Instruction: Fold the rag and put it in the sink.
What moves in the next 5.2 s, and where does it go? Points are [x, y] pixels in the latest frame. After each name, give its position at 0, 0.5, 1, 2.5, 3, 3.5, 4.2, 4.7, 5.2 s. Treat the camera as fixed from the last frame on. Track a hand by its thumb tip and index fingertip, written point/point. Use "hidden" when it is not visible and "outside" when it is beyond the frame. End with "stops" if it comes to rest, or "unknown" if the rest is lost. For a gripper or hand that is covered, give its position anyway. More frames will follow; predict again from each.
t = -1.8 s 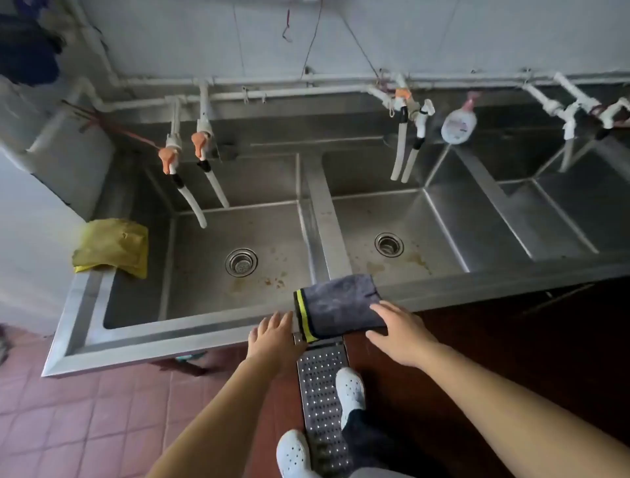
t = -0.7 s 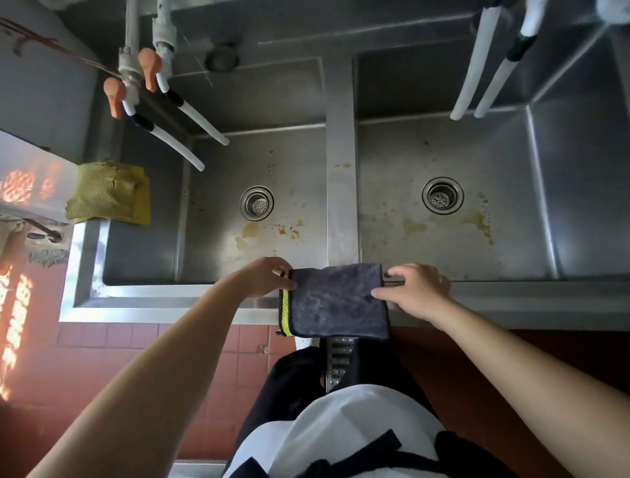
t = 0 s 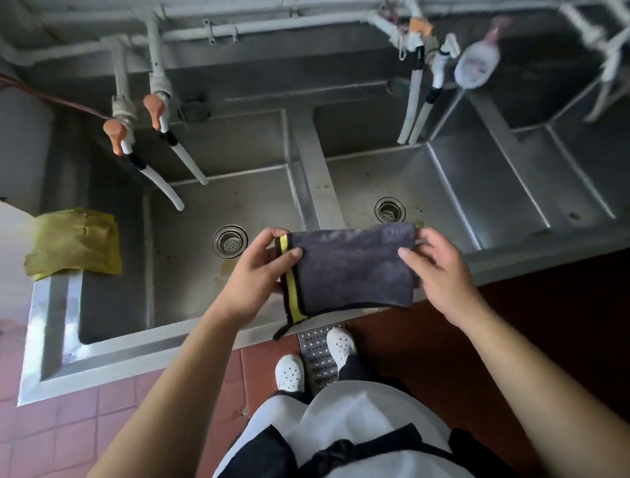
dark gray rag with yellow stripe: [348, 272] [338, 303] [321, 265] [369, 288] [337, 293] [332, 289] [342, 304] [342, 297] [299, 237]
left hand: [298, 249]/[293, 245] [294, 301]/[305, 265] [276, 276]/[280, 211] [386, 308]/[361, 269] [320, 325]/[327, 309] [324, 267]/[319, 251] [345, 284]/[346, 258] [334, 286]/[338, 269] [291, 230]/[273, 223]
right hand: [399, 249]/[400, 239] [375, 299]/[381, 265] [367, 262]/[355, 208] [391, 282]/[391, 259] [342, 288]/[337, 275] [334, 308]/[335, 281] [355, 324]/[376, 303] [369, 317]/[374, 307] [323, 245]/[311, 183]

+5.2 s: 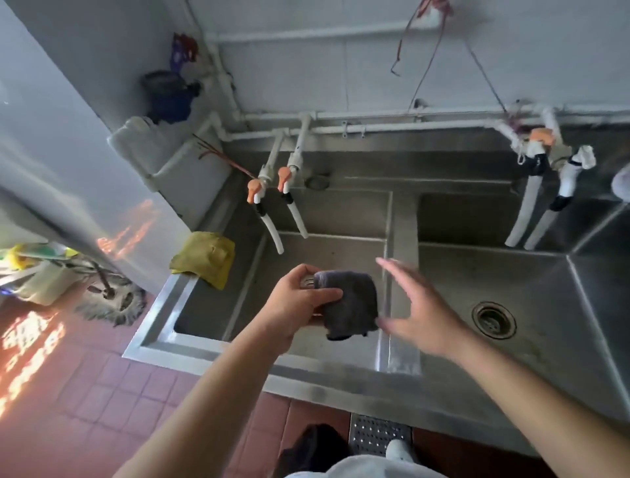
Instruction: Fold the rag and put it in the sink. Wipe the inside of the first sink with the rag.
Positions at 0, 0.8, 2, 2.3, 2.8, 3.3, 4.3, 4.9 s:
dark gray rag with yellow stripe: [348, 304] [283, 305] [322, 251] [323, 251] [282, 260] [277, 248] [263, 292] [340, 289]
left hand: [341, 294]/[329, 283] [225, 296]/[230, 297] [295, 288]/[296, 270] [335, 255]/[332, 241] [294, 264]/[293, 250] [287, 252]/[284, 241] [290, 291]/[275, 280] [354, 300]/[351, 280]
right hand: [370, 320]/[376, 257] [279, 293]/[280, 294] [330, 273]/[344, 257] [343, 291]/[356, 276] [332, 286]/[341, 273] [299, 306]/[308, 295] [325, 326]/[346, 312] [343, 265]/[351, 248]

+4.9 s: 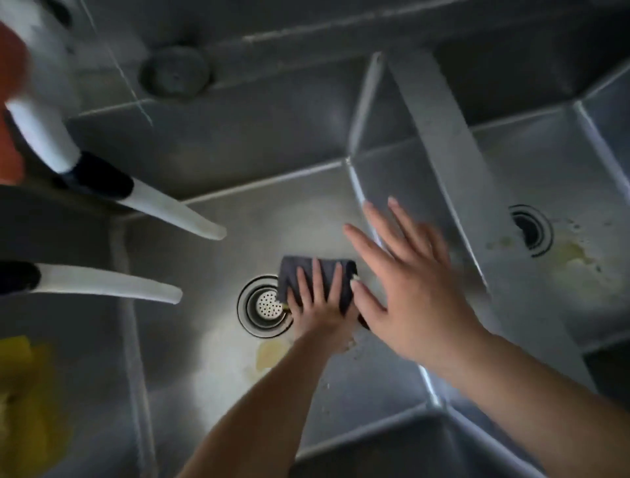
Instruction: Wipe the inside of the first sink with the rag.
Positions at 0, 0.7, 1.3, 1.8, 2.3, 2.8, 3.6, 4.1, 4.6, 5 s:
dark gray rag with yellow stripe: [317, 283] [301, 199] [349, 251] [340, 391] [345, 382] [312, 334] [190, 413] [198, 419] [300, 403] [326, 388]
left hand: [351, 295]/[330, 261] [330, 193]/[311, 173] [378, 270]/[371, 239] [337, 439]/[363, 407] [351, 428]/[373, 396] [324, 375]/[336, 337] [229, 411]/[196, 385] [219, 415]/[179, 407] [326, 374]/[301, 411] [335, 427]/[304, 366]
right hand: [353, 284]/[348, 233] [440, 270]/[442, 211] [453, 346]/[464, 284] outside outside/[410, 467] outside/[413, 447] outside/[414, 449] stops

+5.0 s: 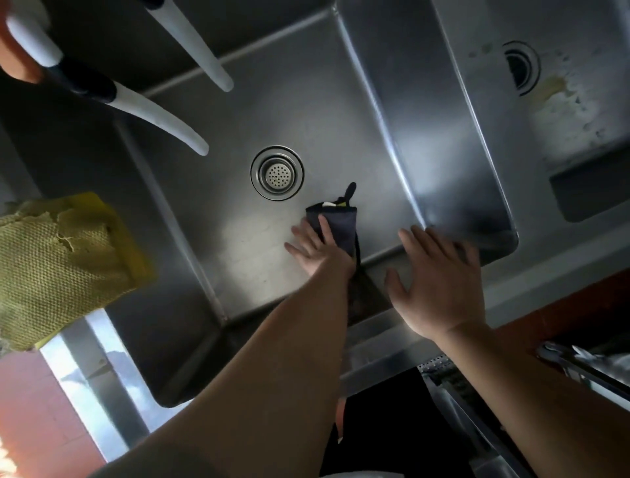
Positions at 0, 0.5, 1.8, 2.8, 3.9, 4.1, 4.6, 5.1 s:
dark gray rag with yellow stripe: [335, 233] [235, 223] [308, 248] [504, 112] [532, 206] [553, 243] outside outside
left hand: [345, 258]/[315, 218] [254, 241]/[209, 214] [312, 245]/[297, 228] [407, 278]/[365, 260] [407, 280]/[373, 264] [426, 291]/[395, 262] [428, 287]/[390, 249] [535, 117]/[486, 68]
right hand: [393, 268]/[406, 239] [394, 269]/[407, 237] [388, 275]/[399, 228] [464, 176]/[478, 105] [515, 245]/[498, 207] [524, 278]/[511, 241] outside outside

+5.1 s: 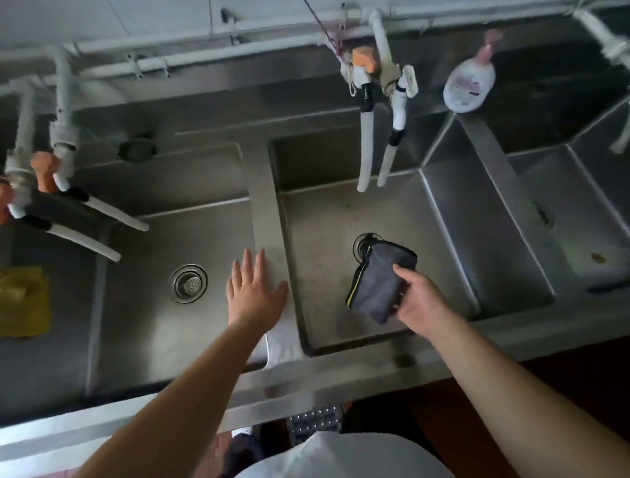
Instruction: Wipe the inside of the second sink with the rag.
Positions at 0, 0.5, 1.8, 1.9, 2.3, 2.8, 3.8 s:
dark gray rag with yellow stripe: [381, 280] [395, 209] [319, 252] [316, 228] [309, 225] [334, 315] [350, 288]
left hand: [283, 280]/[257, 248] [304, 257]/[278, 231] [295, 263]/[277, 231] [294, 264]/[277, 232] [295, 264]/[276, 231] [293, 264]/[277, 231] [290, 267]/[276, 230]
right hand: [391, 267]/[383, 269] [389, 214]/[387, 202] [315, 271]/[306, 256] [309, 250]/[303, 235] [300, 247]/[294, 233] [351, 329]/[336, 334] [354, 310]/[341, 306]

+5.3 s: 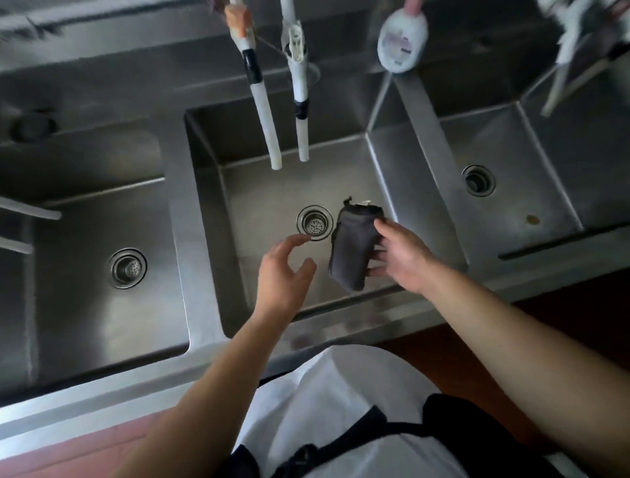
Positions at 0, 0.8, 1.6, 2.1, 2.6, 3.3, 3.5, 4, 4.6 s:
dark gray rag with yellow stripe: [354, 244] [361, 286] [366, 217] [286, 185] [278, 186] [356, 212] [350, 186] [356, 166] [383, 261]
left hand: [312, 261]/[312, 239] [345, 281]/[370, 270] [344, 227]/[339, 213] [280, 184]/[271, 179] [297, 187]/[282, 174] [371, 222]/[365, 204] [368, 191]/[357, 175] [375, 176]/[369, 158] [387, 288]/[397, 269]
right hand: [372, 222]/[361, 219] [386, 291]/[369, 249] [375, 204]/[380, 203] [345, 176]/[338, 163] [410, 152]/[409, 126] [418, 152]/[416, 127] [418, 153]/[416, 127] [417, 152]/[415, 126] [430, 250]/[437, 217]

